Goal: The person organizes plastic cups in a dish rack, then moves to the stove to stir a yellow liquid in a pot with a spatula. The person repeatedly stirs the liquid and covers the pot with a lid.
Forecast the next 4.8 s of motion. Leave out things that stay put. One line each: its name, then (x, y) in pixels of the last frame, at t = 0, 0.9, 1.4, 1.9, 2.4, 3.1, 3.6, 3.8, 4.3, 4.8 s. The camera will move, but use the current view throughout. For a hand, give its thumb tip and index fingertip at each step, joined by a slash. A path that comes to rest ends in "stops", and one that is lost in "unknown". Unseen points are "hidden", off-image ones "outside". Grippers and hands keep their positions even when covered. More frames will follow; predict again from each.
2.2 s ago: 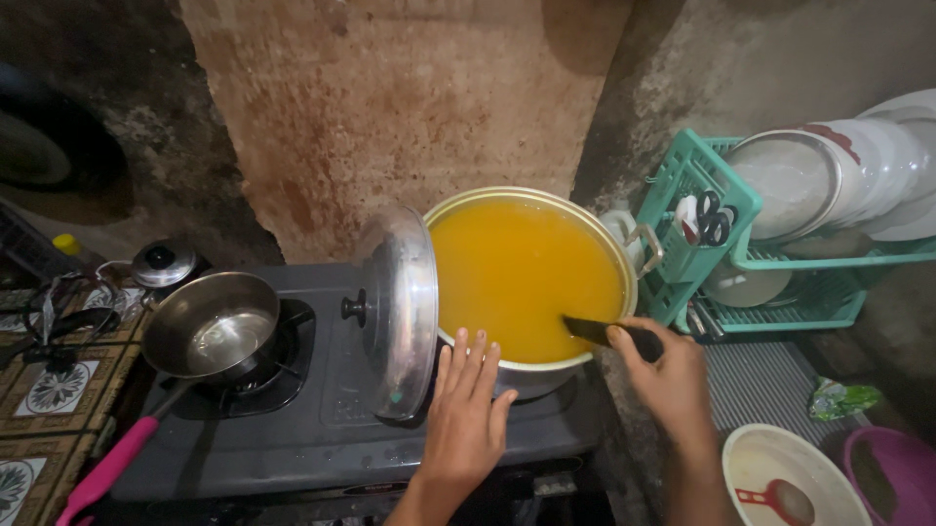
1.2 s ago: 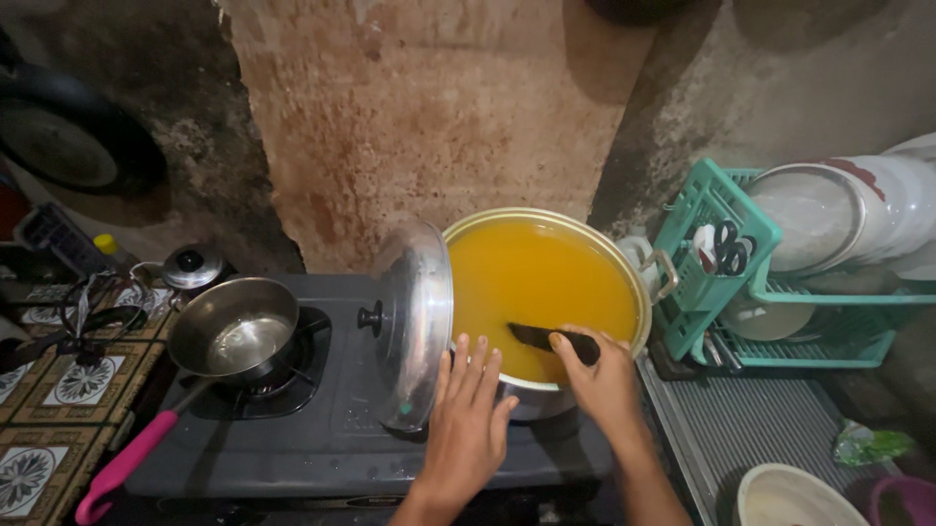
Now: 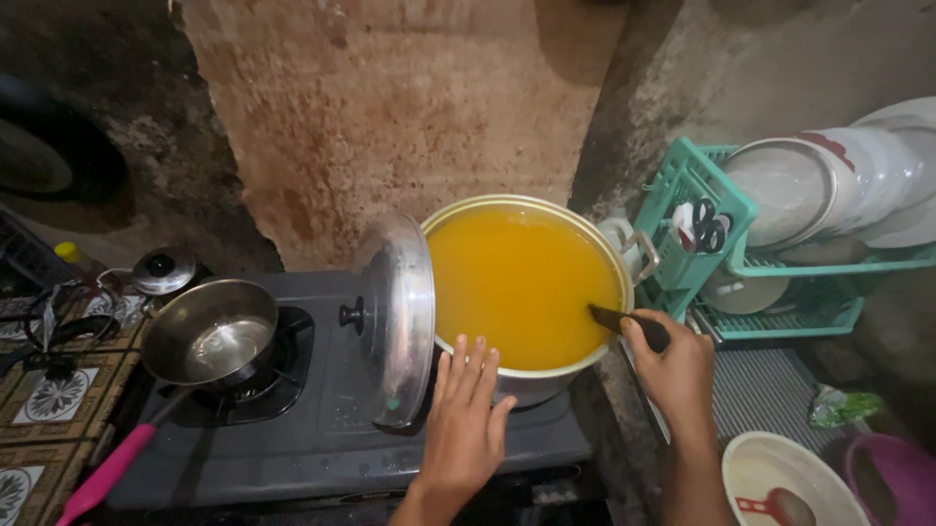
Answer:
black spatula: (626, 324) (548, 343) (533, 330) (572, 308) (630, 323) (595, 347) (539, 348) (527, 341) (547, 313) (619, 316)
left hand: (508, 399)/(491, 352) (502, 398)/(485, 352) (493, 400)/(476, 353) (494, 398)/(475, 351) (504, 401)/(488, 352) (503, 404)/(486, 357) (490, 407)/(474, 359) (485, 407)/(468, 360) (482, 403)/(464, 355) (504, 400)/(487, 353)
right hand: (626, 321)/(637, 310) (552, 345)/(559, 332) (535, 329)/(544, 320) (575, 308)/(588, 301) (632, 322)/(641, 315) (600, 343)/(608, 332) (543, 346)/(551, 335) (531, 338)/(541, 326) (550, 310)/(563, 303) (622, 314)/(633, 308)

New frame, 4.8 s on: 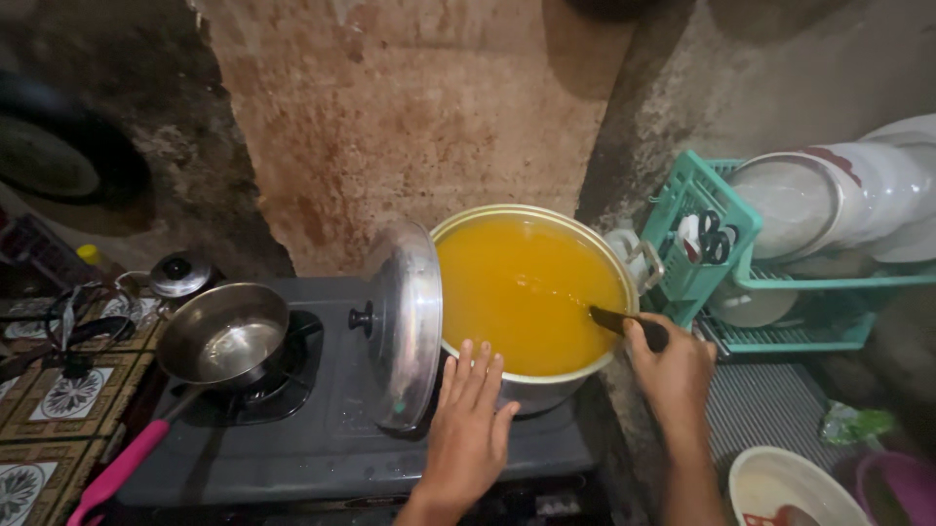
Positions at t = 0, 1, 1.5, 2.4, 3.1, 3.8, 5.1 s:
black spatula: (626, 324) (579, 351) (551, 349) (617, 315) (619, 345) (558, 353) (533, 353)
left hand: (511, 404)/(496, 356) (509, 406)/(492, 360) (504, 406)/(489, 358) (502, 402)/(487, 356) (503, 411)/(487, 363) (492, 416)/(474, 367) (493, 420)/(464, 369)
right hand: (629, 323)/(640, 317) (583, 347)/(591, 337) (558, 345)/(564, 333) (621, 312)/(632, 307) (624, 338)/(635, 329) (567, 346)/(573, 337) (523, 368)/(528, 344)

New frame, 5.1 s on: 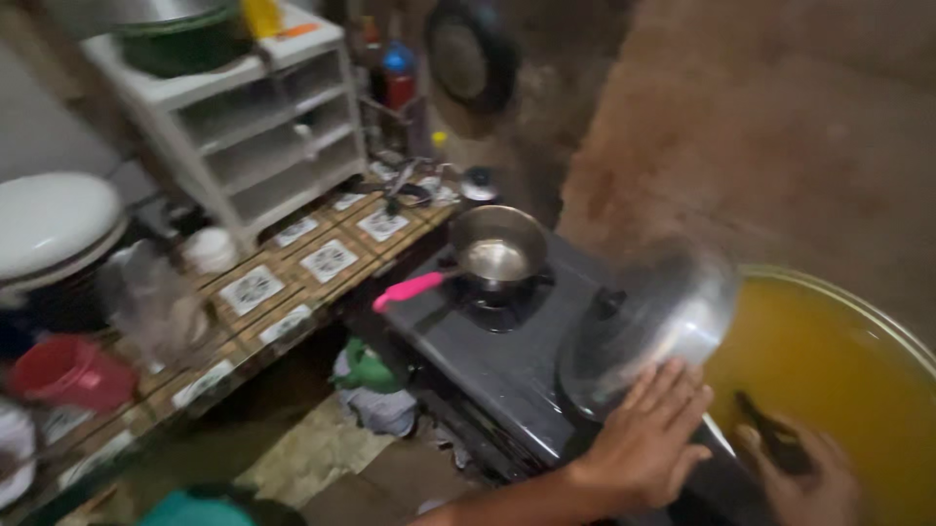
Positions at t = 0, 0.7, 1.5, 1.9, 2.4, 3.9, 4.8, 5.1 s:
black spatula: (769, 431) hidden hidden hidden hidden hidden (686, 399) (686, 399)
left hand: (702, 454)/(703, 390) (584, 424)/(563, 357) (415, 431)/(388, 370) (289, 474)/(246, 418) (211, 514)/(144, 477) (164, 495)/(103, 463) (478, 503)/(480, 430) (617, 490)/(629, 423)
right hand: (746, 436)/(768, 418) (674, 407)/(666, 355) (493, 438)/(503, 370) (321, 459)/(349, 394) (243, 484)/(250, 402) (218, 472)/(240, 383) (485, 498)/(567, 473) (659, 446)/(733, 423)

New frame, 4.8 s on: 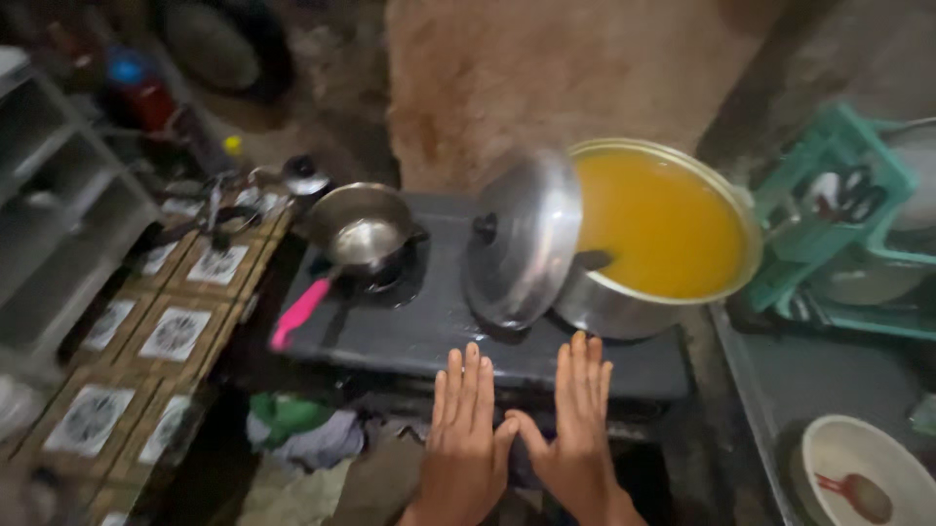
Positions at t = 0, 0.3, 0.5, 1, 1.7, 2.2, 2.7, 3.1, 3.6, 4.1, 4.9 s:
black spatula: (589, 262) (589, 262) (589, 262) (632, 238) (717, 251) (666, 266) (664, 251) (719, 244) (759, 261) (724, 271) (660, 248)
left hand: (514, 417)/(482, 361) (602, 338)/(586, 285) (630, 306)/(613, 255) (648, 286)/(634, 240) stops
right hand: (515, 411)/(569, 346) (609, 291)/(648, 243) (618, 268)/(641, 227) (668, 230)/(671, 215) (745, 227)/(752, 217) (701, 244)/(702, 235) (694, 236)/(702, 225) (745, 229)/(756, 219) (786, 235)/(793, 227) (763, 235)/(760, 231) (690, 232)/(696, 224)

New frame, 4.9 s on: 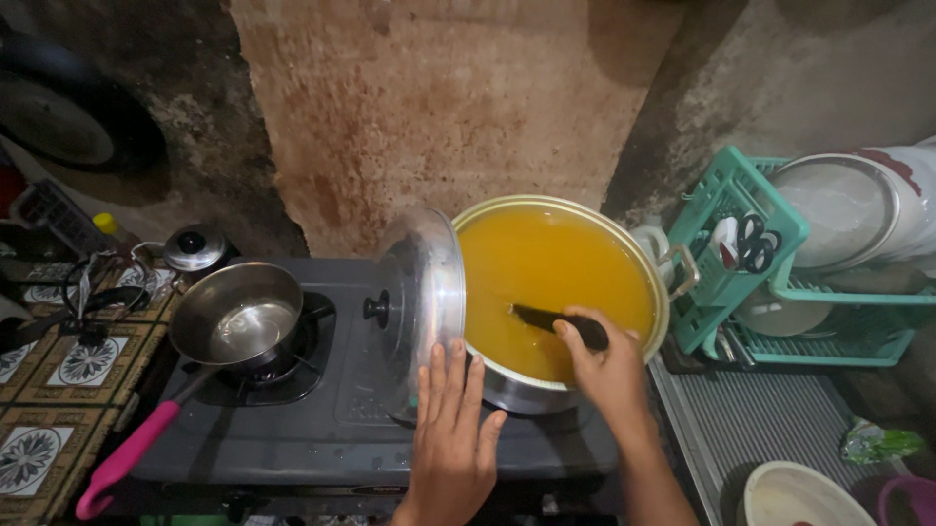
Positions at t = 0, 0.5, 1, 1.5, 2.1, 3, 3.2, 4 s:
black spatula: (559, 323) (621, 311) (663, 344) (600, 356) (571, 342) (653, 324) (660, 333) (582, 354)
left hand: (497, 414)/(476, 360) (498, 411)/(477, 358) (504, 412)/(483, 359) (498, 415)/(475, 363) (491, 418)/(468, 364) (502, 410)/(481, 354) (506, 405)/(485, 351) (515, 402)/(495, 350)
right hand: (562, 327)/(570, 315) (620, 313)/(634, 302) (664, 339)/(675, 326) (606, 357)/(611, 345) (579, 337)/(584, 329) (653, 323)/(664, 312) (654, 329)/(669, 316) (587, 355)/(592, 343)

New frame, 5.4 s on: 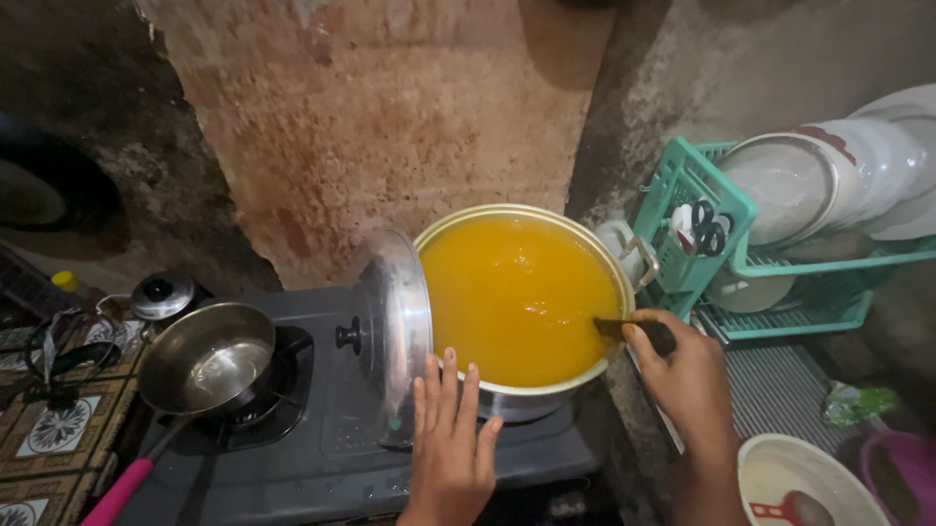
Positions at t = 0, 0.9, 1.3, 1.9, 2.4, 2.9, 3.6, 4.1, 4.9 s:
black spatula: (630, 330) (542, 364) (523, 354) (575, 316) (625, 335) (591, 354) (538, 343) (579, 316) (559, 404)
left hand: (492, 419)/(468, 368) (482, 425)/(454, 374) (474, 434)/(447, 382) (464, 437)/(436, 386) (485, 426)/(460, 373) (487, 419)/(463, 368) (483, 423)/(458, 373) (477, 425)/(450, 374) (486, 448)/(455, 393)
right hand: (629, 328)/(637, 314) (545, 362)/(548, 347) (529, 359)/(533, 344) (578, 317)/(587, 305) (622, 330)/(631, 315) (598, 348)/(597, 339) (544, 346)/(547, 333) (581, 316)/(591, 303) (541, 438)/(549, 393)

